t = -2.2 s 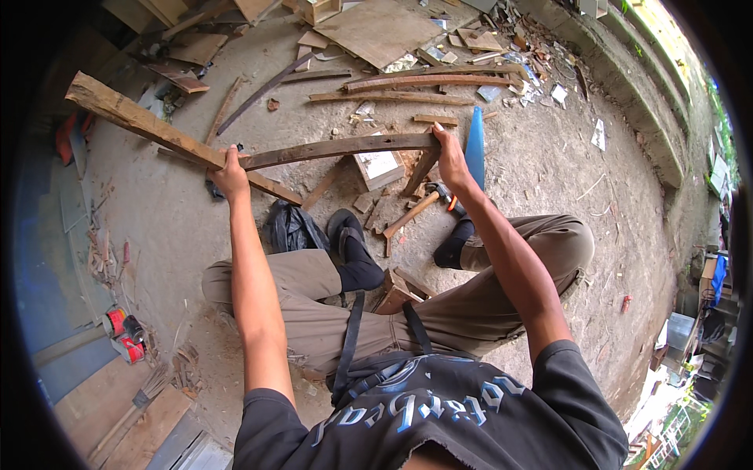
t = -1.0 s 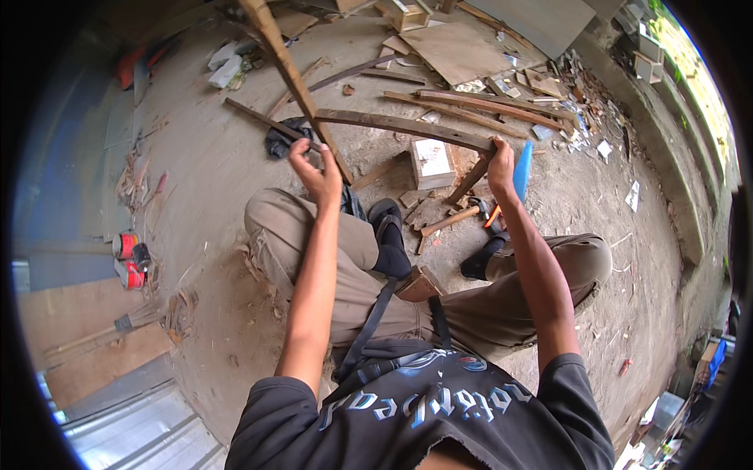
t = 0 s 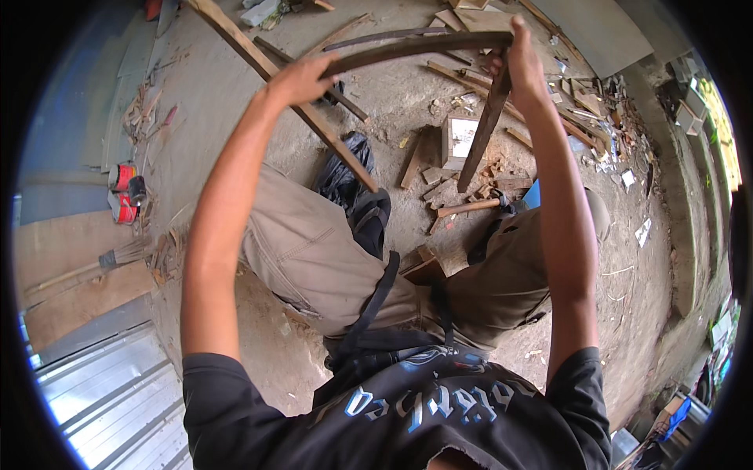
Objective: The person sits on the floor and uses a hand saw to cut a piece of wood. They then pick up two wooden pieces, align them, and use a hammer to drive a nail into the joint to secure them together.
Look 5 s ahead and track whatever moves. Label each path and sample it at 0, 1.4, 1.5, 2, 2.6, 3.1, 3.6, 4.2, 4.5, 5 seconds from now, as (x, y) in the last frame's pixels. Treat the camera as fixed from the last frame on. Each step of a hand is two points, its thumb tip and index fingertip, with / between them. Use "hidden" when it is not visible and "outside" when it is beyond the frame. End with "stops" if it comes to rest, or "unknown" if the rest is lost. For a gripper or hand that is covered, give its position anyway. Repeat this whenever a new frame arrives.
T-shaped wooden frame: (339, 66) (299, 140) (299, 140) (299, 140) (299, 140) (299, 140) (299, 140) (292, 141) (268, 136) (285, 37)
short wooden stick: (485, 129) (422, 147) (422, 147) (422, 147) (422, 147) (422, 147) (422, 147) (422, 155) (440, 146) (486, 157)
black plastic bag: (345, 170) (346, 165) (346, 164) (355, 163) (356, 176) (357, 176) (369, 165) stops
left hand: (334, 78)/(336, 54) (330, 177)/(336, 161) (330, 176)/(336, 161) (331, 155)/(334, 141) (333, 172)/(336, 167) (353, 173)/(342, 171) (377, 113)/(371, 106) (365, 111)/(362, 102) (371, 98)/(371, 84) (457, 28)/(471, 17)
right hand: (516, 21)/(499, 49) (361, 187)/(352, 174) (363, 184)/(354, 170) (384, 184)/(382, 173) (378, 182)/(376, 179) (369, 176)/(369, 178) (421, 143)/(426, 134) (412, 141)/(423, 129) (433, 130)/(445, 117) (486, 135)/(498, 128)

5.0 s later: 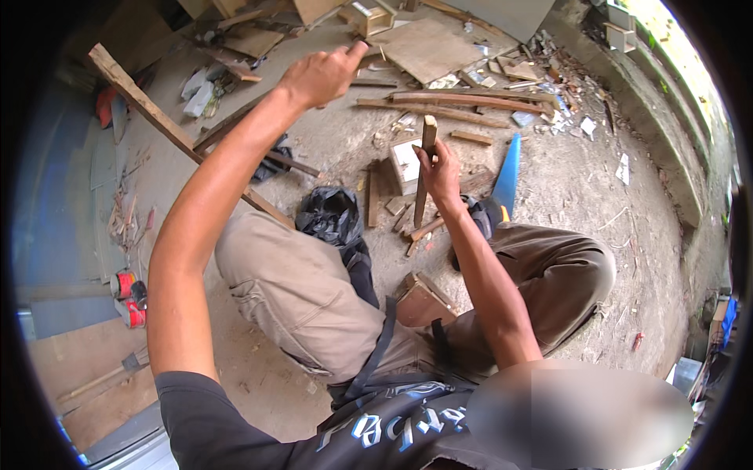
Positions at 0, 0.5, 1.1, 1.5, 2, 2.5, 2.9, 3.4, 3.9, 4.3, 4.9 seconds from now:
T-shaped wooden frame: (212, 136) (249, 109) (288, 125) (254, 157) (281, 127) (295, 127) (294, 123) (304, 122) (295, 137) (294, 138) (302, 130)
short wooden stick: (424, 174) (456, 182) (452, 183) (439, 186) (439, 179) (446, 173) (449, 169) (452, 179) (449, 181) stops
left hand: (351, 66)/(358, 50) (416, 29)/(424, 20) (420, 105)/(431, 94) (384, 90)/(395, 78) (431, 91)/(432, 83) (431, 106)/(439, 98) (440, 113)/(448, 105) (457, 152)/(455, 128) (452, 156)/(449, 135) (454, 157)/(446, 134) (469, 163)/(457, 141)
right hand: (421, 151)/(431, 140) (450, 157)/(458, 147) (441, 163)/(455, 151) (429, 164)/(441, 150) (429, 165)/(442, 153) (437, 161)/(451, 150) (442, 157)/(455, 148) (441, 169)/(455, 153) (440, 172)/(452, 158) (436, 169)/(447, 153) (448, 169)/(456, 159)

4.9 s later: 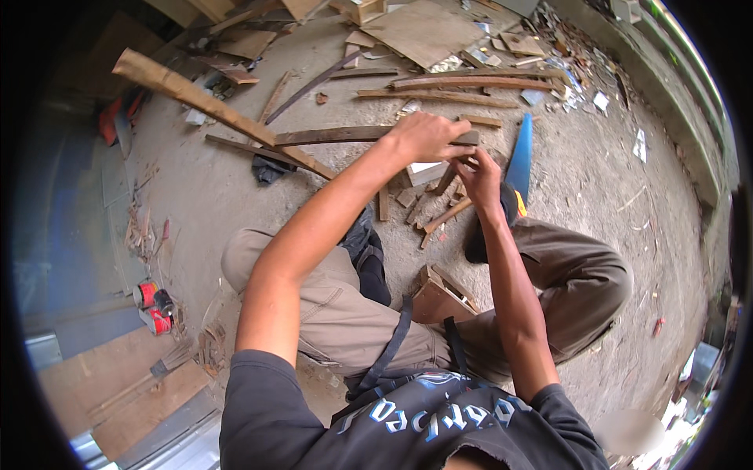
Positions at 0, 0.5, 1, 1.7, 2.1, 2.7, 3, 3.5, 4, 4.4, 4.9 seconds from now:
right hand: (453, 161)/(461, 149) (457, 162)/(465, 149) (485, 137)/(475, 131) (458, 155)/(462, 134) (462, 155)/(463, 135) (476, 149)/(473, 137) (473, 135)/(470, 134) (474, 134)/(470, 136) (475, 136)/(471, 137) (474, 138)/(470, 137) (505, 114)/(507, 102)

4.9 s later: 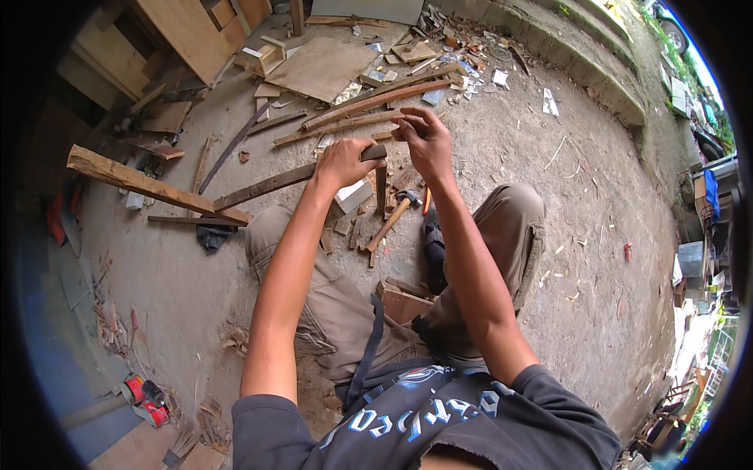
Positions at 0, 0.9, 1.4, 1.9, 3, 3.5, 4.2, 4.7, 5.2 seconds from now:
right hand: (401, 122)/(401, 111) (389, 147)/(393, 138) (386, 151)/(387, 144) stops

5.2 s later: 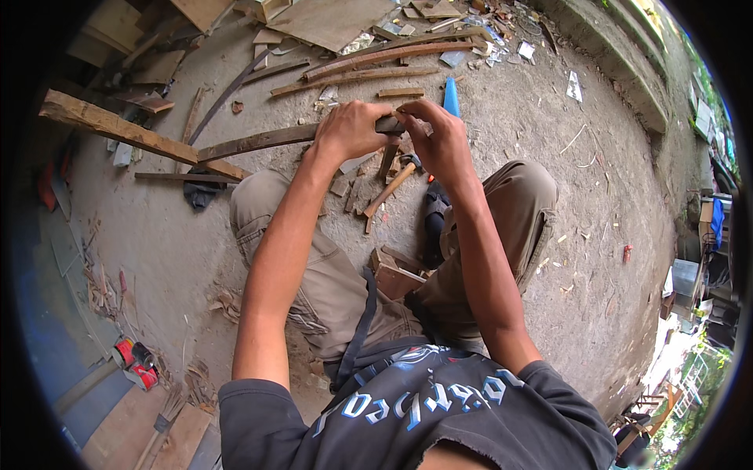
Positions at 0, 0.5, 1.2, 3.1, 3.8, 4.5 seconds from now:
claw hammer with wooden handle: (392, 187) (392, 187) (392, 187) (449, 116) (438, 128) (440, 128)
left hand: (397, 143)/(396, 116) (404, 126)/(398, 105) (395, 126)/(394, 115) (396, 131)/(388, 123) (402, 127)/(395, 118) (402, 127)/(395, 118)
right hand: (404, 118)/(406, 110) (406, 118)/(405, 110) (406, 114)/(411, 105) (446, 140)/(434, 151) (459, 176)/(463, 160) (461, 180)/(465, 158)

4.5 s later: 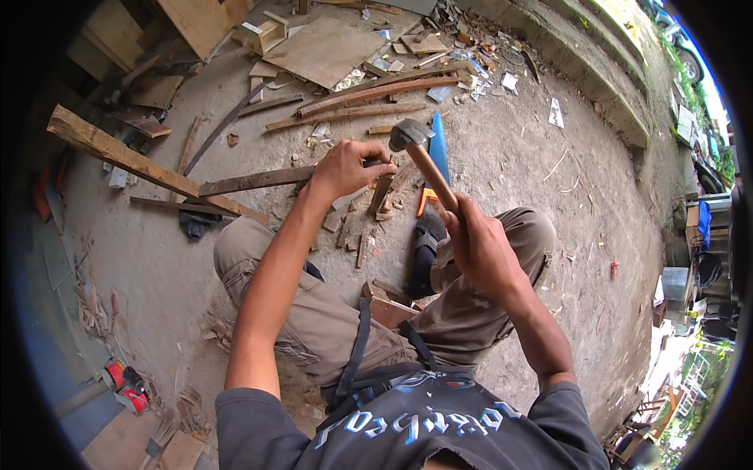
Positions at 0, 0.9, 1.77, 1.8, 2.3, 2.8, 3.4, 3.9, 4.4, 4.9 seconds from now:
T-shaped wooden frame: (220, 187) (222, 182) (227, 174) (225, 179) (220, 212) (209, 209) (143, 275) (107, 354) (117, 345) (113, 318)
short wooden stick: (380, 194) (382, 192) (375, 200) (373, 201) (369, 202) (368, 203) (304, 216) (193, 264) (179, 253) (191, 230)
claw hammer with wooden handle: (429, 170) (431, 171) (393, 158) (391, 159) (378, 156) (374, 154) (300, 156) (157, 208) (141, 207) (158, 192)
small metal nail: (391, 159) (391, 160) (379, 173) (378, 174) (374, 172) (367, 168) (286, 176) (148, 236) hidden hidden
left hand: (393, 168)/(387, 160) (391, 167)/(386, 160) (379, 191)/(378, 170) (378, 191)/(377, 169) (376, 189)/(374, 167) (369, 188)/(365, 167) (297, 201)/(284, 180) (164, 253)/(151, 231) (153, 242)/(141, 227) (163, 214)/(150, 203)
right hand: (449, 219)/(452, 198) (439, 219)/(449, 203) (370, 192)/(388, 176) (369, 192)/(386, 176) (366, 192)/(375, 171) (359, 190)/(369, 172) (293, 205)/(302, 180) (172, 252)/(172, 228) (163, 248)/(161, 223) (171, 223)/(171, 204)

